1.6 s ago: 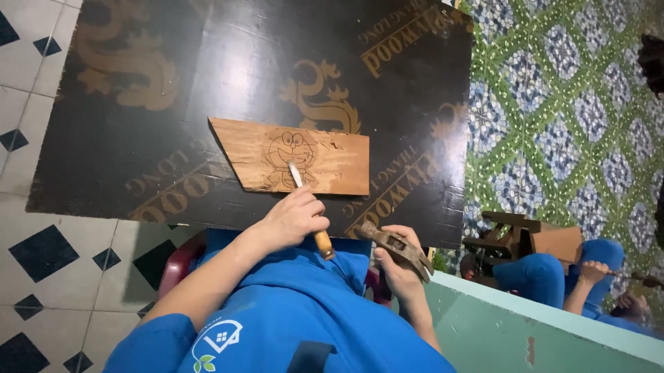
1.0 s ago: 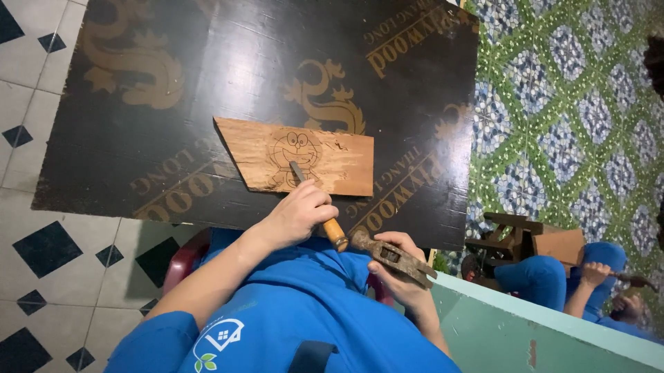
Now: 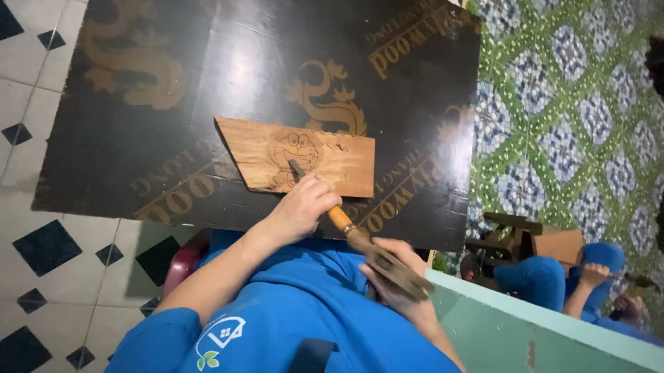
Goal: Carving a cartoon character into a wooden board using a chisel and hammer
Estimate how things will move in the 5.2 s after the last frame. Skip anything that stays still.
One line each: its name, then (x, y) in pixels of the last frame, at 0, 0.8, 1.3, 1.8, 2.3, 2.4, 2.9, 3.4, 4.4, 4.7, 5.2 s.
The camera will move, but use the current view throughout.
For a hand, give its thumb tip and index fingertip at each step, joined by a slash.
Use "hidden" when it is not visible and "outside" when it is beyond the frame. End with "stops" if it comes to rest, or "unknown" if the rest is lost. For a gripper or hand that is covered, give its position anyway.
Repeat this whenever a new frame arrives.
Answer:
rusty claw hammer: (390, 265) (403, 252) (399, 252) (396, 268) (391, 261) (396, 267) (414, 252) (405, 252) (395, 257) (413, 278) (410, 262)
left hand: (329, 203)/(334, 207) (333, 210)/(327, 210) (323, 209)/(322, 213) (306, 212)/(322, 209) (316, 201)/(327, 199) (316, 202)/(329, 198) (326, 212)/(337, 208) (323, 211)/(331, 212) (318, 216)/(329, 214) (321, 208)/(330, 207) (327, 195)/(340, 196)
right hand: (363, 271)/(374, 266) (384, 251)/(395, 231) (378, 248)/(388, 229) (371, 271)/(382, 242) (355, 261)/(367, 247) (365, 265)/(382, 235) (384, 253)/(399, 231) (377, 252)/(392, 230) (365, 260)/(377, 233) (380, 276)/(396, 246) (375, 255)/(398, 228)

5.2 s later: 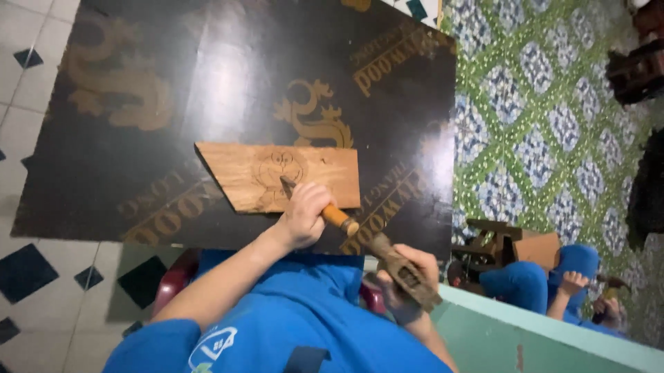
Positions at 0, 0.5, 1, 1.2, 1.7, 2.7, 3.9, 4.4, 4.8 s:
chisel with orange wooden handle: (319, 205) (332, 218) (317, 216) (318, 216) (318, 212) (259, 198) (304, 217) (310, 215) (314, 207)
rusty claw hammer: (406, 273) (408, 260) (403, 261) (408, 266) (406, 270) (420, 256) (416, 270) (410, 276) (382, 264)
left hand: (321, 209)/(334, 210) (336, 226)/(344, 223) (328, 219)/(330, 222) (330, 220)/(331, 223) (319, 219)/(326, 218) (280, 205)/(277, 205) (323, 228)/(312, 226) (324, 219)/(317, 224) (329, 209)/(323, 216)
right hand: (371, 267)/(392, 239) (386, 255)/(401, 235) (383, 259)/(393, 241) (378, 266)/(390, 244) (383, 277)/(393, 247) (388, 257)/(401, 235) (388, 280)/(401, 243) (388, 292)/(393, 252) (357, 279)/(368, 247)

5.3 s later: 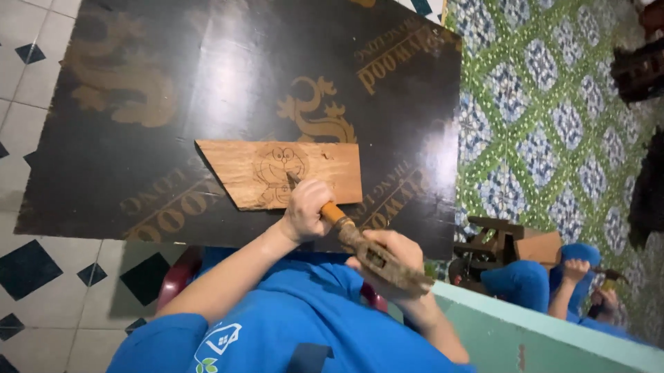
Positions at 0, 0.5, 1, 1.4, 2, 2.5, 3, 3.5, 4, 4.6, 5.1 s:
chisel with orange wooden handle: (320, 202) (323, 214) (315, 215) (316, 210) (317, 202) (318, 232) (308, 217) (316, 202) (321, 195) (303, 123) (295, 111)
rusty claw hammer: (384, 262) (408, 246) (402, 245) (404, 274) (396, 275) (416, 250) (403, 246) (402, 268) (386, 248) (419, 209) (422, 197)
left hand: (335, 204)/(329, 210) (338, 226)/(331, 225) (329, 220)/(321, 224) (326, 219)/(320, 219) (331, 208)/(323, 211) (328, 241)/(322, 241) (321, 229)/(317, 228) (326, 206)/(322, 212) (336, 199)/(329, 204) (321, 128)/(319, 120) (303, 90)/(308, 97)
right hand: (348, 260)/(360, 238) (383, 243)/(393, 228) (376, 241)/(383, 227) (368, 280)/(379, 248) (354, 267)/(374, 237) (388, 242)/(397, 227) (377, 243)/(387, 227) (373, 278)/(382, 239) (353, 245)/(369, 222) (399, 214)/(403, 186) (410, 204)/(411, 178)

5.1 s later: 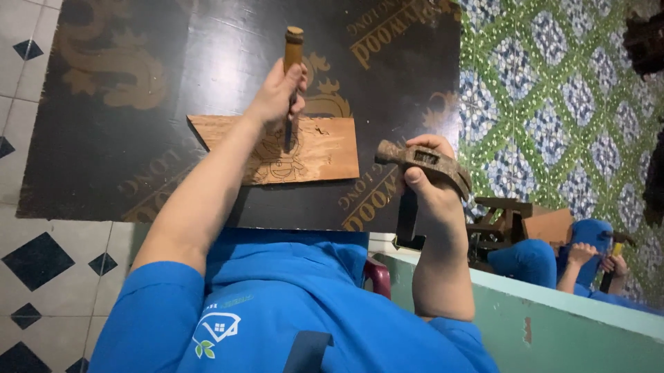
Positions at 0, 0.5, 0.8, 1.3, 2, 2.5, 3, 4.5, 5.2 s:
chisel with orange wooden handle: (292, 88) (287, 84) (287, 85) (287, 84) (314, 94) (316, 97) (321, 103) (295, 94) (291, 91)
rusty claw hammer: (422, 164) (419, 165) (421, 166) (399, 125) (390, 37) (384, 28) (406, 5) (416, 76) (401, 61)
left hand: (299, 65)/(304, 74) (285, 58)/(292, 60) (298, 79)/(292, 63) (304, 74)/(297, 71) (319, 79)/(318, 94) (321, 91)/(323, 101) (328, 95)/(325, 109) (291, 83)/(304, 101) (288, 83)/(302, 98)
right hand: (409, 171)/(411, 147) (406, 172)/(406, 150) (409, 172)/(409, 151) (377, 132)/(382, 108) (353, 58)/(361, 31) (346, 37)/(362, 26) (366, 22)/(381, 57) (395, 73)/(398, 104) (374, 68)/(378, 68)

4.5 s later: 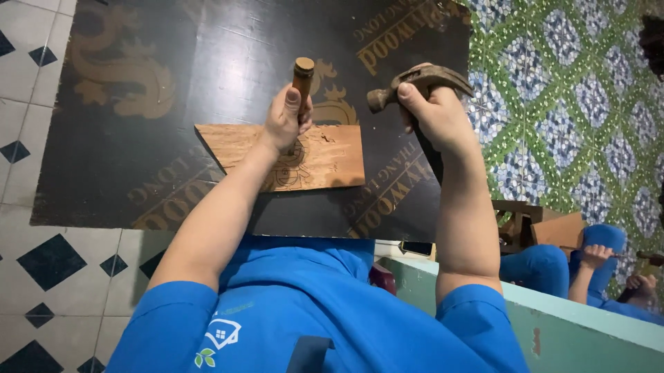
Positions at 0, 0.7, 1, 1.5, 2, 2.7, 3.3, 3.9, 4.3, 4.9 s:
chisel with orange wooden handle: (299, 102) (294, 99) (295, 101) (307, 107) (311, 111) (270, 93) (283, 102) (302, 108) (304, 114) (258, 113)
rusty claw hammer: (420, 85) (403, 72) (403, 69) (389, 29) (373, 25) (412, 63) (403, 72) (369, 14) (360, 31) (404, 100)
left hand: (294, 91)/(308, 108) (292, 91)/(306, 106) (295, 95)/(307, 108) (304, 102)/(316, 114) (311, 105)/(321, 116) (257, 84)/(281, 99) (273, 95)/(295, 111) (298, 103)/(310, 118) (296, 101)/(308, 112) (236, 109)/(269, 118)
right hand: (399, 82)/(402, 113) (376, 80)/(381, 78) (374, 76)/(380, 77) (353, 38)/(366, 45) (331, 42)/(348, 52) (384, 68)/(396, 98) (371, 80)/(393, 116) (323, 22)/(316, 47) (326, 53)/(339, 67) (375, 103)/(389, 139)

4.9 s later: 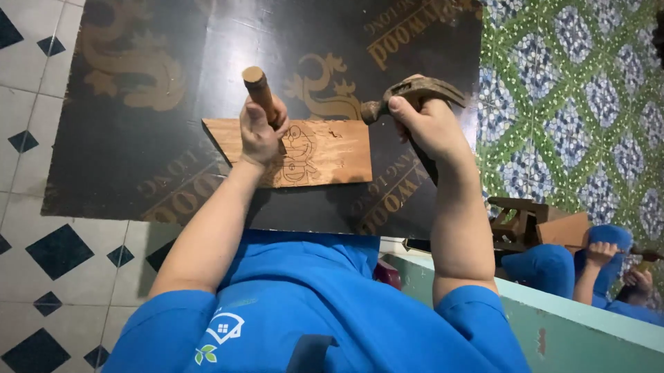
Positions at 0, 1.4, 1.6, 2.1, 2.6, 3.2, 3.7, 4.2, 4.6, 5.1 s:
chisel with orange wooden handle: (267, 107) (299, 110) (276, 109) (273, 108) (270, 101) (267, 102) (260, 100) (243, 103) (242, 102) (261, 98)
rusty claw hammer: (415, 96) (364, 18) (403, 28) (401, 55) (382, 42) (274, 7) (274, 8) (295, 8) (298, 10) (287, 7)
left hand: (245, 103)/(278, 113) (298, 109)/(308, 117) (266, 112)/(288, 116) (266, 112)/(284, 113) (262, 104)/(279, 103) (260, 101)/(280, 107) (245, 94)/(273, 106) (210, 86)/(247, 97) (211, 86)/(248, 95) (242, 89)/(268, 98)
right hand: (386, 99)/(399, 135) (320, 41)/(337, 52) (365, 35)/(388, 87) (364, 62)/(398, 113) (343, 56)/(367, 86) outside/(267, 19) (249, 9)/(269, 9) (270, 15)/(281, 30) (274, 20)/(282, 45) (260, 8)/(276, 21)

